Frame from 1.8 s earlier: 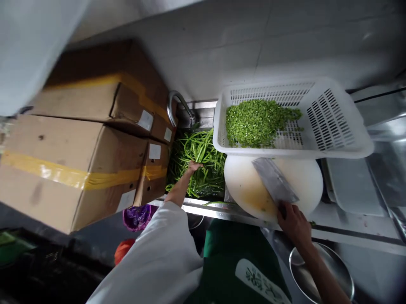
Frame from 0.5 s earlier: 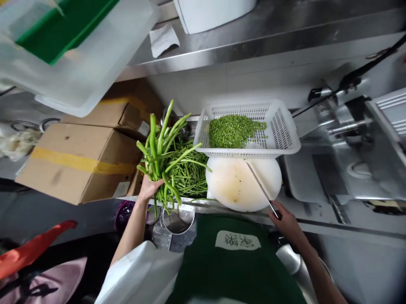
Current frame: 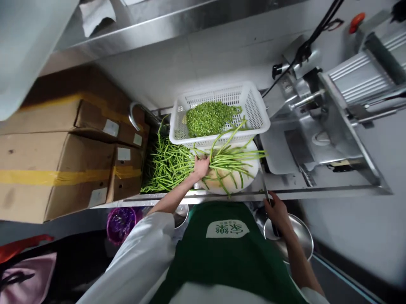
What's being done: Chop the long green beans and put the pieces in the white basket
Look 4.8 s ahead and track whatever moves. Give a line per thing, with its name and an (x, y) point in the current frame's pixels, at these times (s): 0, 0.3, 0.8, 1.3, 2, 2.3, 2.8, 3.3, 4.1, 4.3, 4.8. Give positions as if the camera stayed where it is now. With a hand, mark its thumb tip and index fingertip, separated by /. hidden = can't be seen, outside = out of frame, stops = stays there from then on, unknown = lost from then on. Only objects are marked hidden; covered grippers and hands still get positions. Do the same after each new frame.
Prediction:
steel cleaver: (266, 191) (262, 185) (260, 179) (258, 176) (258, 172) (267, 182) (265, 182) (269, 181) (269, 180) (269, 180) (264, 177)
few loose long green beans: (230, 133) (230, 130) (237, 133) (244, 119) (266, 106) hidden hidden hidden hidden hidden hidden
left hand: (210, 169)/(213, 158) (210, 165)/(210, 154) (220, 147)/(221, 142) (231, 114)/(233, 115) (243, 109)/(246, 107) (228, 160)/(228, 149) (217, 183)/(230, 163) (227, 171)/(229, 154) (226, 155)/(223, 156) (228, 153)/(219, 155) (213, 158)/(213, 154)

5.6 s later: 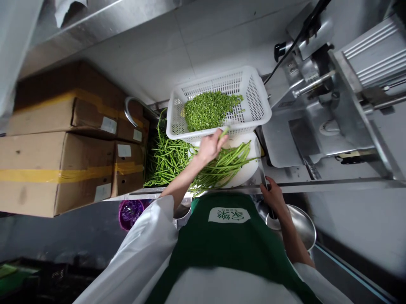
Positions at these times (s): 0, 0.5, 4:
left hand: (227, 139)/(223, 138) (223, 176)/(216, 156) (234, 174)/(235, 152)

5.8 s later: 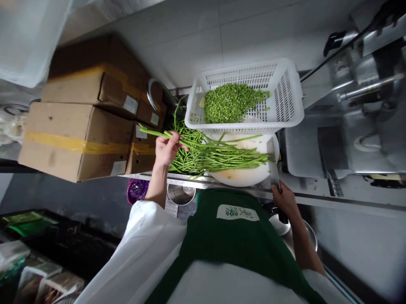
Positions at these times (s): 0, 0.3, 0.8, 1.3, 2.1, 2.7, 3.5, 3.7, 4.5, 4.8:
steel cleaver: (274, 171) (273, 169) (273, 170) (272, 169) (273, 172) (272, 170) (273, 171) (274, 170) (268, 169) (264, 160)
left hand: (178, 133)/(178, 139) (195, 142)/(195, 146) (183, 144)/(181, 150) (184, 137)/(182, 142) (209, 149)/(204, 145) (158, 135)/(160, 138) (213, 141)/(216, 139) (224, 138)/(225, 138) (237, 156)/(238, 149) (237, 150)/(239, 151)
right hand: (272, 185)/(270, 182) (272, 186)/(270, 181) (271, 185)/(269, 180) (270, 184)/(271, 178) (270, 183)/(270, 177) (270, 183)/(269, 177) (272, 183)/(270, 177) (274, 185)/(271, 180) (269, 183)/(268, 175) (267, 182)/(265, 175)

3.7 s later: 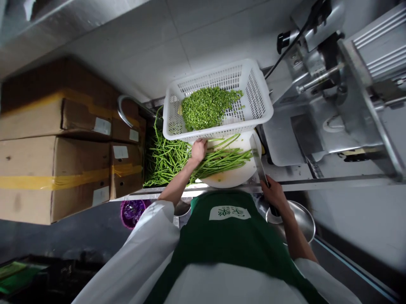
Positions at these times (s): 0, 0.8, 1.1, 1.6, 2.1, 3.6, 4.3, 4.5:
steel cleaver: (259, 165) (254, 166) (249, 157) (249, 157) (245, 159) (238, 156) (232, 159) (230, 158)
bunch of long green beans: (219, 161) (220, 162) (219, 161) (219, 163) (216, 164) (217, 165) (213, 166) (212, 167)
left hand: (207, 143)/(209, 142) (223, 159)/(223, 151) (222, 152)/(224, 153) (230, 173)/(226, 152) (224, 170)/(223, 157) (223, 167)/(223, 158) (219, 174)/(216, 158) (219, 174)/(216, 158)
right hand: (261, 181)/(259, 176) (257, 179)/(255, 171) (254, 179)/(252, 172) (254, 178)/(251, 173) (255, 180)/(257, 180) (247, 178)/(250, 178) (242, 178)/(244, 178) (241, 177)/(244, 177)

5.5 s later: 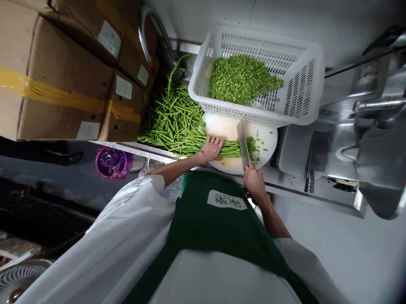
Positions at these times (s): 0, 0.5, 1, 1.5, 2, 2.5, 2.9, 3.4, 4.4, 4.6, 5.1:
steel cleaver: (244, 145) (241, 145) (240, 146) (237, 142) (240, 142) (234, 142) (233, 141) (235, 144) (232, 143) (229, 139) (230, 146)
bunch of long green beans: (218, 149) (217, 147) (216, 147) (214, 147) (213, 147) (210, 148) (210, 148) (209, 149) stops
left hand: (221, 159)/(224, 138) (223, 156)/(223, 140) (225, 157)/(226, 132) (220, 156)/(218, 138) (219, 155)/(218, 140) (219, 155)/(218, 140) (219, 155)/(218, 140) (221, 158)/(217, 133) (217, 157)/(214, 141) stops
right hand: (247, 170)/(247, 170) (242, 169)/(243, 170) (245, 168)/(246, 168) (242, 165)/(242, 166) (243, 163)/(244, 165) (239, 164)/(241, 165) (238, 165)/(239, 166) (240, 163)/(242, 164) (239, 165)/(241, 167) (236, 159)/(237, 161) (237, 167)/(239, 168)

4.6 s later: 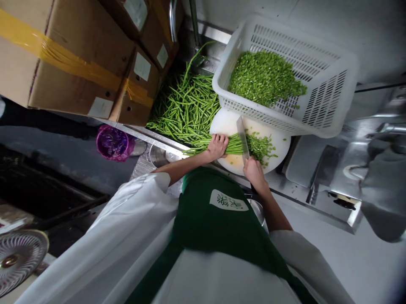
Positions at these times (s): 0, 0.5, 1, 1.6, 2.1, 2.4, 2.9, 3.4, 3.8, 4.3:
steel cleaver: (243, 139) (243, 147) (242, 145) (251, 139) (243, 144) (243, 138) (237, 136) (235, 136) (248, 138) (243, 144)
left hand: (226, 155)/(227, 139) (227, 155)/(227, 139) (227, 154)/(227, 139) (234, 156)/(232, 133) (226, 158)/(226, 137) (225, 156)/(226, 138) (225, 156)/(227, 138) (225, 156)/(227, 139) (231, 157)/(235, 132) (226, 157)/(227, 136)
right hand: (247, 161)/(247, 163) (247, 169)/(248, 170) (247, 169)/(248, 170) (255, 164)/(256, 167) (247, 166)/(248, 167) (248, 159)/(248, 161) (243, 157)/(244, 159) (240, 159)/(241, 160) (252, 162)/(254, 165) (248, 167)/(249, 169)

